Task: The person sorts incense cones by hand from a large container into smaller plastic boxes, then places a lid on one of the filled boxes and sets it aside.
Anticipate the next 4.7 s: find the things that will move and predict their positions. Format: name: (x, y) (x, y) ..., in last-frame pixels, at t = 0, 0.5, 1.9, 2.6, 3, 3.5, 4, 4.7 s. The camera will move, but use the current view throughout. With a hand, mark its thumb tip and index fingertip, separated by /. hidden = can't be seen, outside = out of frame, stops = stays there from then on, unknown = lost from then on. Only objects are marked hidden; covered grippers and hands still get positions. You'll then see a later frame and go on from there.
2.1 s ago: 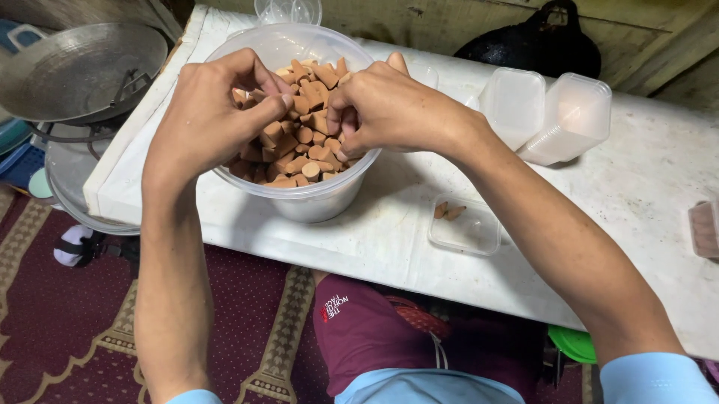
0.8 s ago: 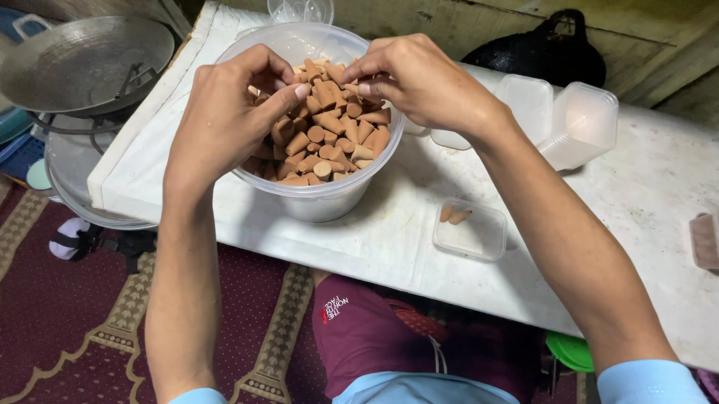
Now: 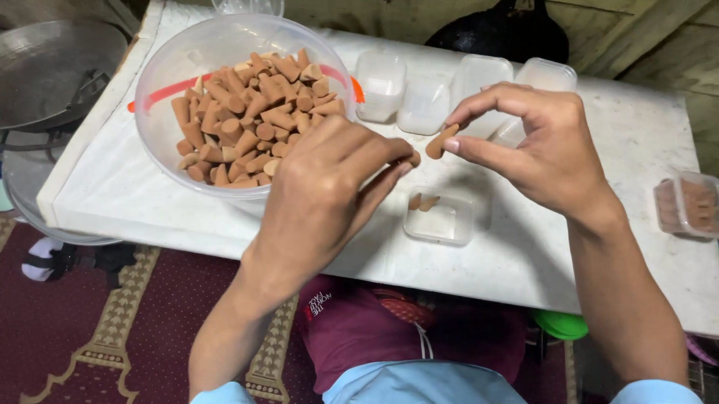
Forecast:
brown incense cone: (413, 158) (452, 205) hidden hidden hidden hidden hidden (440, 205)
brown incense cone: (442, 141) (475, 197) hidden (451, 207) (449, 206) (439, 203) (436, 200) (451, 206)
left hand: (412, 164)/(404, 151) (448, 206)/(452, 202) (444, 196)/(445, 192) (442, 197)/(440, 195) (443, 199)/(446, 190) (422, 194)/(420, 189) (426, 195)/(422, 193) (428, 197)/(430, 190)
right hand: (446, 137)/(453, 124) (485, 200)/(485, 189) (460, 205)/(460, 203) (460, 202)/(461, 198) (462, 204)/(464, 196) (446, 200)/(449, 196) (446, 198)/(448, 196) (473, 184)/(477, 188)

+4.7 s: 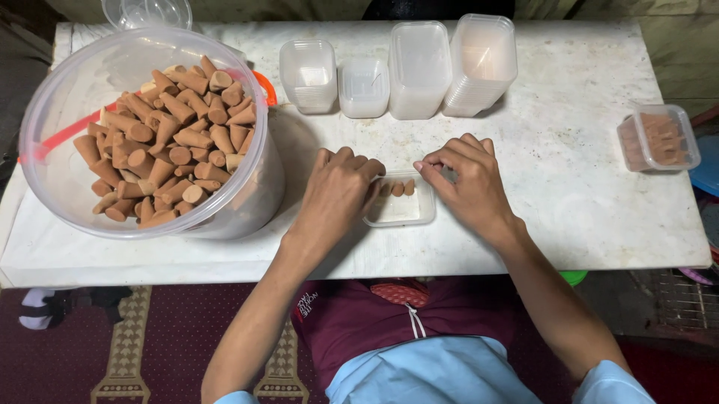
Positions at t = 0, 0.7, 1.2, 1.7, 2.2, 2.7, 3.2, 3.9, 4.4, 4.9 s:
brown incense cone: hidden hidden hidden hidden hidden hidden (38, 106) outside (6, 113) (18, 123)
brown incense cone: hidden hidden hidden hidden hidden hidden hidden hidden (83, 182) (78, 127)
left hand: (377, 186)/(377, 179) (383, 196)/(386, 184) (367, 196)/(352, 194) (81, 133)/(88, 108) (69, 142)/(78, 135) (45, 171)/(56, 180) (18, 116)/(25, 122) (25, 122)/outside (38, 125)/(9, 117) (62, 134)/(18, 123)
right hand: (419, 164)/(425, 168) (410, 173)/(412, 171) (399, 130)/(405, 140) (220, 140)/(219, 134) (205, 127)/(204, 122) (199, 122)/(210, 121) (187, 127)/(195, 123) (89, 177)/(95, 170) (98, 189)/(90, 180) (94, 122)/(74, 120)

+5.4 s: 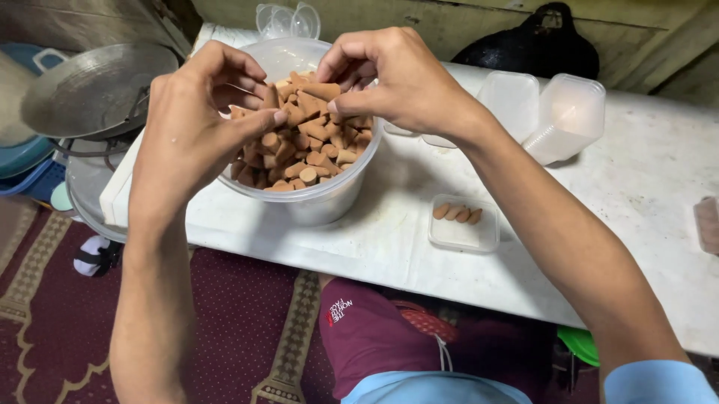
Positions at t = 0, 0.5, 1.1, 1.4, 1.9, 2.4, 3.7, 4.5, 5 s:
brown incense cone: (271, 99) (471, 184) (463, 207) (460, 206) (453, 225) hidden hidden hidden hidden
brown incense cone: (321, 91) (490, 163) (491, 215) (488, 214) (479, 218) (460, 227) (450, 226) stops
left hand: (284, 117)/(260, 84) (458, 198)/(451, 184) (448, 213)/(458, 197) (451, 220)/(455, 210) (447, 217)/(447, 211) (447, 213)/(438, 215) (444, 217)/(436, 214) stops
right hand: (337, 105)/(322, 89) (503, 176)/(496, 157) (503, 227)/(495, 204) (500, 224)/(492, 209) (485, 227)/(484, 216) (468, 225)/(466, 220) (460, 225)/(462, 225) (457, 226)/(458, 221) (457, 226)/(458, 221)

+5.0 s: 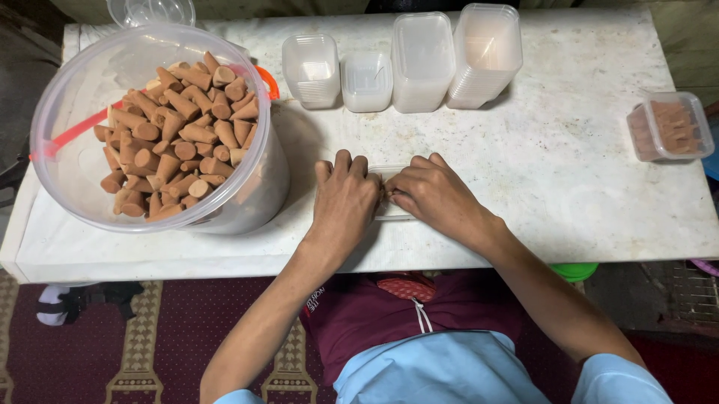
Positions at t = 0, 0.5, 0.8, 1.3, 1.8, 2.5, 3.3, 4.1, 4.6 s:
brown incense cone: hidden hidden hidden hidden hidden hidden hidden (199, 78) (240, 86)
left hand: (382, 191)/(367, 191) (382, 190)/(368, 193) (381, 183)/(369, 192) (371, 194)/(364, 187) (364, 205)/(369, 192) (68, 126)/(107, 95) (122, 128)/(130, 96) (150, 127)/(157, 98) (158, 131)/(152, 105)
right hand: (391, 197)/(391, 191) (393, 198)/(391, 191) (401, 191)/(400, 184) (411, 186)/(411, 175) (409, 166)/(397, 140) (188, 111)/(188, 106) (177, 105)/(183, 97) (197, 94)/(195, 78) (240, 105)/(240, 89)

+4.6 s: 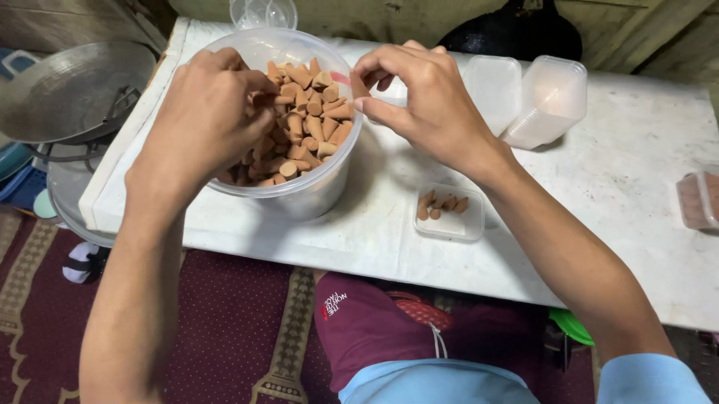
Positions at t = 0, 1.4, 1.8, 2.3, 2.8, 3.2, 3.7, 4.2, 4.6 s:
brown incense cone: (358, 85) (465, 215) (460, 217) stops
left hand: (273, 111)/(271, 90) (451, 213)/(452, 209) (453, 212)/(451, 210) (454, 213)/(452, 210) (445, 206)/(448, 199) (447, 213)/(448, 207) (446, 203)/(444, 196) (264, 104)/(264, 92) (251, 111)/(259, 99)
right hand: (355, 101)/(361, 87) (475, 213)/(473, 207) (470, 217)/(468, 210) (469, 215)/(469, 209) (483, 201)/(488, 209) (476, 200)/(479, 200) (483, 178)/(482, 178) (351, 128)/(352, 114) (348, 99)/(348, 111)

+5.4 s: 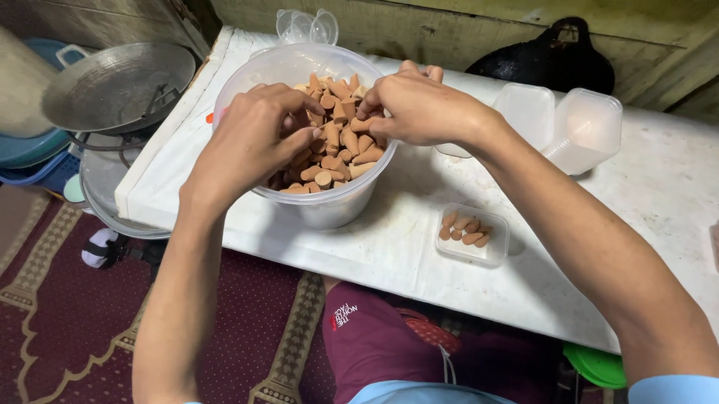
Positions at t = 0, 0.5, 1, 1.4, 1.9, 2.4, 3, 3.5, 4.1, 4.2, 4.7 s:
brown incense cone: hidden hidden hidden hidden (345, 105) (411, 125) (504, 221) (454, 236) (450, 240) stops
brown incense cone: hidden (361, 106) (367, 99) (370, 95) (371, 94) (456, 133) (543, 216) (485, 237) (466, 244) stops
left hand: (316, 133)/(314, 118) (337, 130)/(338, 103) (358, 134)/(342, 125) (361, 140)/(349, 122) (355, 116)/(343, 114) (414, 130)/(412, 114) (499, 221)/(500, 216) (448, 232)/(452, 232) (446, 241)/(447, 239) stops
right hand: (356, 126)/(359, 124) (367, 99)/(348, 97) (378, 108)/(375, 96) (378, 105)/(370, 95) (377, 100)/(370, 91) (442, 142)/(456, 136) (538, 222)/(541, 211) (487, 237)/(484, 230) (470, 244)/(468, 242) stops

